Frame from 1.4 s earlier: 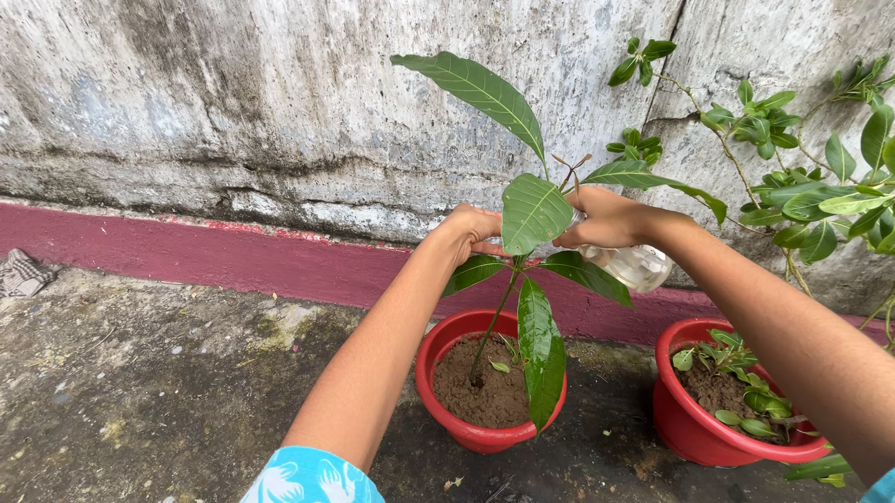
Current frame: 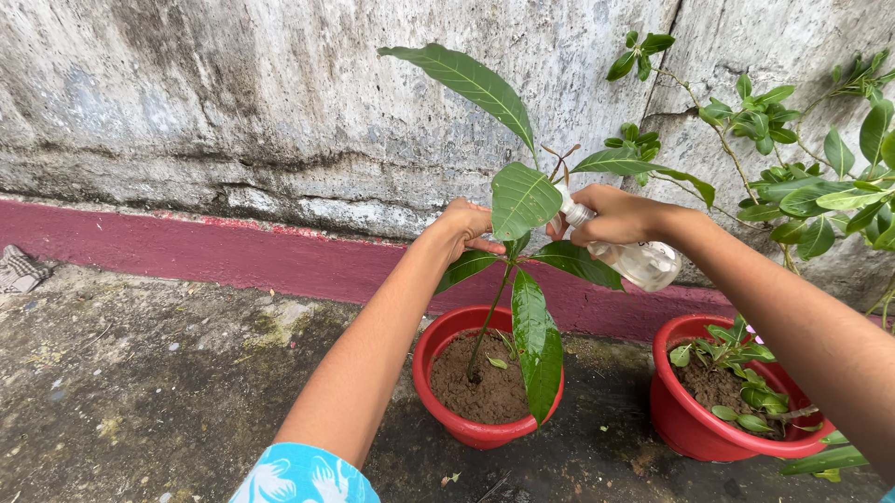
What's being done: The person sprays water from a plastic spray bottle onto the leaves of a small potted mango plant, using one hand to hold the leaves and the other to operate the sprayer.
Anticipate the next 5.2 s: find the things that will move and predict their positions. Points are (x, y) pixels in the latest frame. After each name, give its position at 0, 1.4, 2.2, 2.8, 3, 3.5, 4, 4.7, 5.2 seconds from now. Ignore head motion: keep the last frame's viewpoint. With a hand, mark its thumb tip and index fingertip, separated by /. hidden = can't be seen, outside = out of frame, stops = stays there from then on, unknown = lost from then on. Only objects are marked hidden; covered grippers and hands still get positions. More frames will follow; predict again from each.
clear plastic spray bottle: (633, 257) (615, 276) (620, 271) (632, 266) (627, 266) (627, 262) (620, 272) (623, 266) (616, 266)
left hand: (506, 223)/(493, 223) (511, 231)/(500, 250) (508, 222)/(503, 246) (497, 234)/(480, 236) (503, 234)/(500, 244) (502, 235)/(494, 247) (480, 216)/(484, 226) (472, 228)/(466, 239) (463, 213)/(455, 231)
right hand: (576, 240)/(558, 233) (560, 265)/(559, 262) (564, 255)/(565, 252) (570, 243)/(574, 242) (563, 243)/(565, 241) (565, 240)/(562, 228) (574, 217)/(564, 229) (584, 214)/(578, 216) (572, 212)/(564, 234)

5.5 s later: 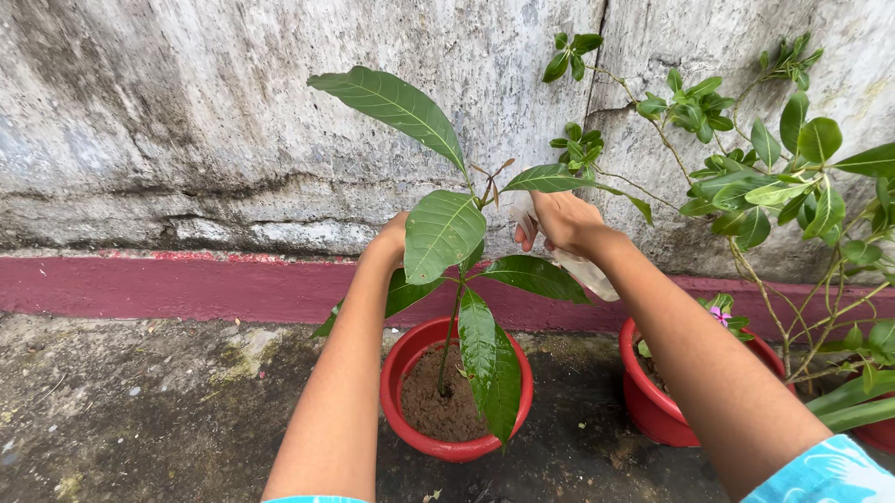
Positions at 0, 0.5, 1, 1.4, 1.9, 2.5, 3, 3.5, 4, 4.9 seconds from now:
clear plastic spray bottle: (585, 270) (567, 260) (591, 240) (603, 247) (598, 250) (605, 259) (578, 250) (614, 238) (609, 237) (601, 250)
left hand: (435, 226)/(435, 232) (448, 232)/(447, 241) (450, 244)/(442, 243) (467, 244)/(443, 242) (457, 231)/(459, 237) (458, 240)/(453, 239) (451, 257)/(433, 253) (470, 252)/(453, 258) (464, 254)/(450, 256) (459, 261)/(442, 258)
right hand: (529, 188)/(522, 238) (518, 200)/(517, 196) (489, 194)/(506, 250) (511, 189)/(524, 246) (501, 187)/(516, 244) (520, 219)/(528, 217) (530, 177)/(535, 226) (507, 193)/(529, 222) (500, 193)/(529, 210) (501, 193)/(517, 236)

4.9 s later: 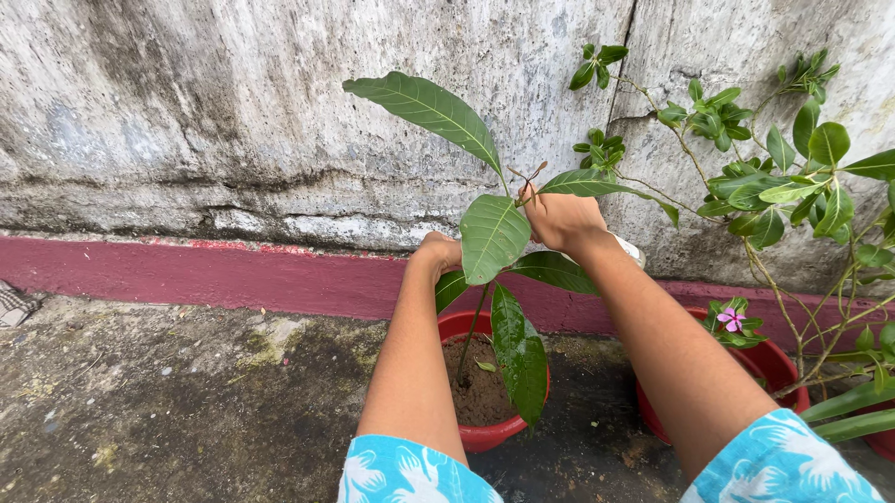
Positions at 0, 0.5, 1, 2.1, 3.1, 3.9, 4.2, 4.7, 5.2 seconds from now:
left hand: (480, 257)/(463, 255) (481, 253)/(461, 253) (480, 255)/(453, 248) (478, 257)/(460, 253) (474, 258)/(455, 252) (477, 253)/(462, 253) (485, 236)/(476, 249) (481, 239)/(473, 245) (481, 244)/(471, 246)
right hand: (525, 191)/(538, 233) (512, 184)/(527, 205) (510, 188)/(525, 207) (514, 198)/(527, 197) (536, 201)/(548, 190) (531, 198)/(544, 193) (527, 180)/(547, 212) (525, 182)/(540, 186) (532, 189)/(538, 174)

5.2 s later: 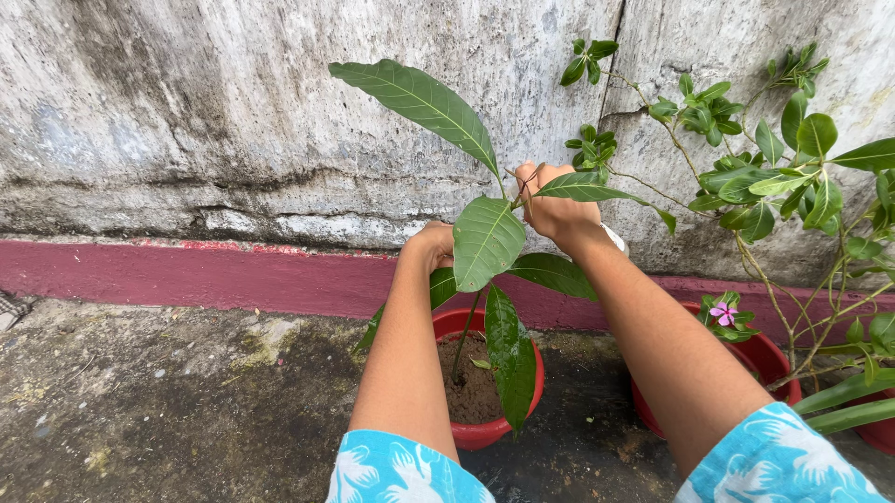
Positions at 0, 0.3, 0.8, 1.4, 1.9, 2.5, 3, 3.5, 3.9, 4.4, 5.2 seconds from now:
clear plastic spray bottle: (608, 236) (606, 241) (573, 250) (565, 253) (565, 255) (564, 255) (609, 240) (609, 236) (602, 238) (617, 231) (609, 228)
left hand: (476, 242)/(466, 245) (475, 243)/(469, 244) (478, 238)/(469, 243) (476, 236)/(468, 237) (471, 232)/(462, 232) (473, 234)/(470, 235) (472, 213)/(475, 223) (467, 202)/(479, 207) (467, 201)/(476, 198) stops
right hand: (525, 187)/(531, 171) (518, 207)/(530, 172) (527, 196)/(546, 171) (520, 187)/(534, 182) (519, 202)/(536, 168) (533, 160)/(537, 191) (546, 173)/(552, 157) (542, 180)/(547, 149) (543, 166)/(553, 148) (535, 181)/(540, 147) (523, 157)/(540, 178)

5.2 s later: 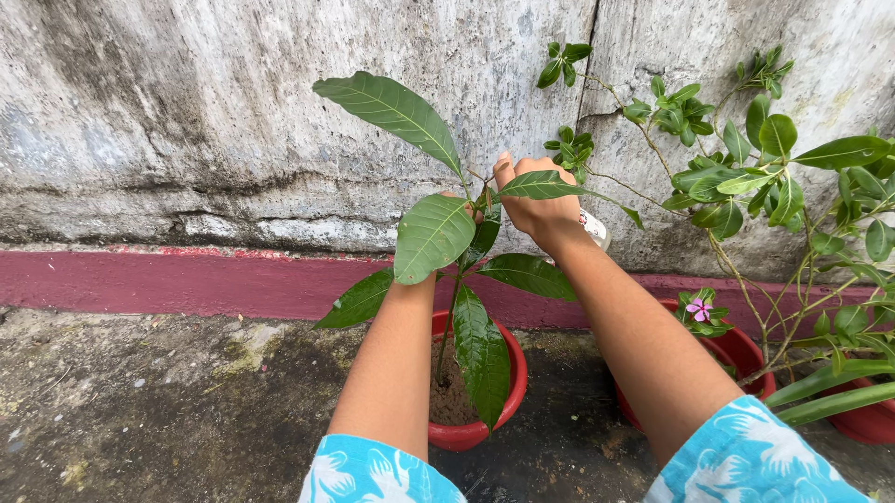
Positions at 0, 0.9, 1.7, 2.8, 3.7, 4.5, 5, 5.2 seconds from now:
clear plastic spray bottle: (589, 229) (595, 234) (594, 237) (594, 233) (591, 235) (589, 235) (569, 249) (565, 259)
left hand: (452, 205)/(456, 203) (444, 197)/(454, 194) (459, 201)/(463, 202) (468, 218)/(465, 221) stops
right hand: (504, 160)/(521, 181) (530, 145)/(530, 199) (530, 141)/(533, 192) (513, 152)/(527, 185) (520, 145)/(527, 190) (529, 146)/(536, 188) (534, 149)/(534, 197) (524, 212)/(529, 166)

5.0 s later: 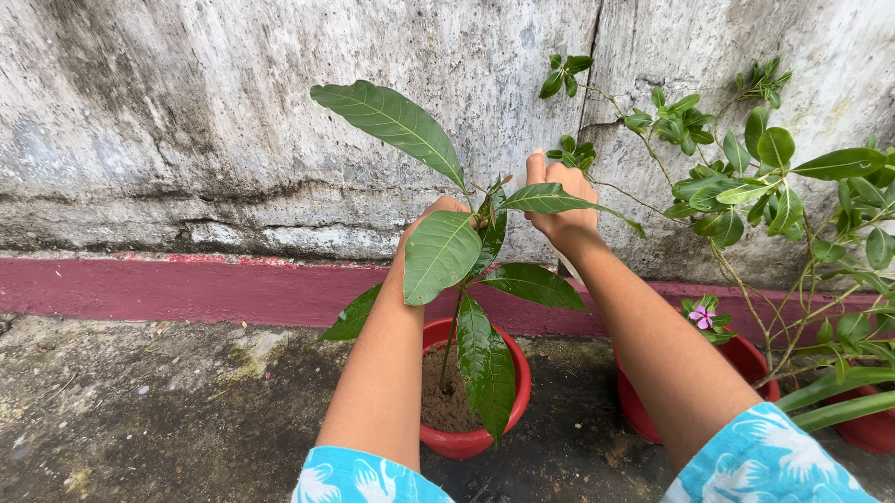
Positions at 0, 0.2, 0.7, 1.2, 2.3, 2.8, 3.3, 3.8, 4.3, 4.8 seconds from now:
clear plastic spray bottle: (569, 254) (566, 264) (595, 247) (596, 262) (609, 336) (665, 289) (623, 248) (591, 227) (591, 238) (618, 233)
left hand: (469, 224)/(468, 229) (471, 223)/(470, 228) (453, 202)/(461, 209) (457, 234)/(451, 240) (516, 232)/(500, 233) (441, 227)/(438, 220) (288, 92)/(274, 97) (564, 118)/(544, 83) (558, 70)/(551, 92) (548, 58)/(557, 91)
right hand: (535, 155)/(535, 203) (525, 217)/(530, 172) (508, 185)/(513, 218) (495, 234)/(498, 223) (595, 209)/(548, 280) (652, 140)/(601, 221) (632, 55)/(571, 128) outside/(515, 110) (609, 2)/(518, 117) (614, 166)/(530, 151)

